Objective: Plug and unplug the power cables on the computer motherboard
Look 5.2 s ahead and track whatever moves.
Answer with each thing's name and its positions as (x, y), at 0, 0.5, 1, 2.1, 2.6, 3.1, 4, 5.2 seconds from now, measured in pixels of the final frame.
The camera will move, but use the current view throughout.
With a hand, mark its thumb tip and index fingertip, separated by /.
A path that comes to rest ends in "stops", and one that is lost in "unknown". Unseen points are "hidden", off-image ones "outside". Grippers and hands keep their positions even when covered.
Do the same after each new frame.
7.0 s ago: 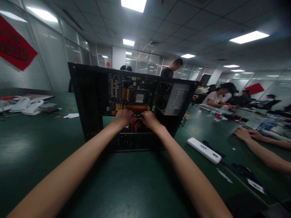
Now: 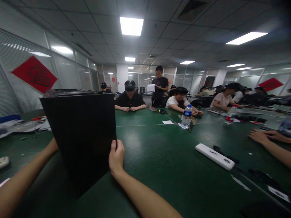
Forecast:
black open computer case: (83, 136) (84, 137) (87, 135) (121, 128) (139, 127) (137, 124) (135, 123) (134, 120)
multicolored power cable bundle with black connector: hidden hidden hidden (144, 130) (144, 130) (144, 130) (139, 125) (145, 125)
right hand: (115, 141)/(112, 144) (114, 140)/(113, 147) (121, 138)/(119, 147) unknown

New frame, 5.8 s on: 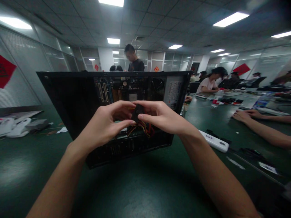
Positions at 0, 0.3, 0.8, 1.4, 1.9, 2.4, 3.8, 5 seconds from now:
left hand: (137, 123)/(136, 110) (136, 128)/(134, 111) (136, 132)/(138, 111) (136, 133)/(139, 113) (135, 133)/(139, 113) (136, 132)/(139, 113) stops
right hand: (138, 118)/(128, 105) (138, 126)/(125, 109) (138, 129)/(123, 109) (138, 130)/(124, 106) (137, 130)/(124, 108) (138, 130)/(125, 108) (144, 127)/(130, 108) (145, 129)/(129, 109)

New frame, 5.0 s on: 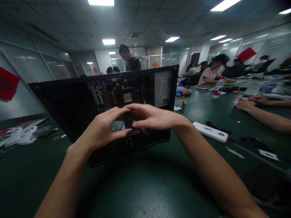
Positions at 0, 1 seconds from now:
right hand: (134, 127)/(118, 110) (129, 124)/(119, 122)

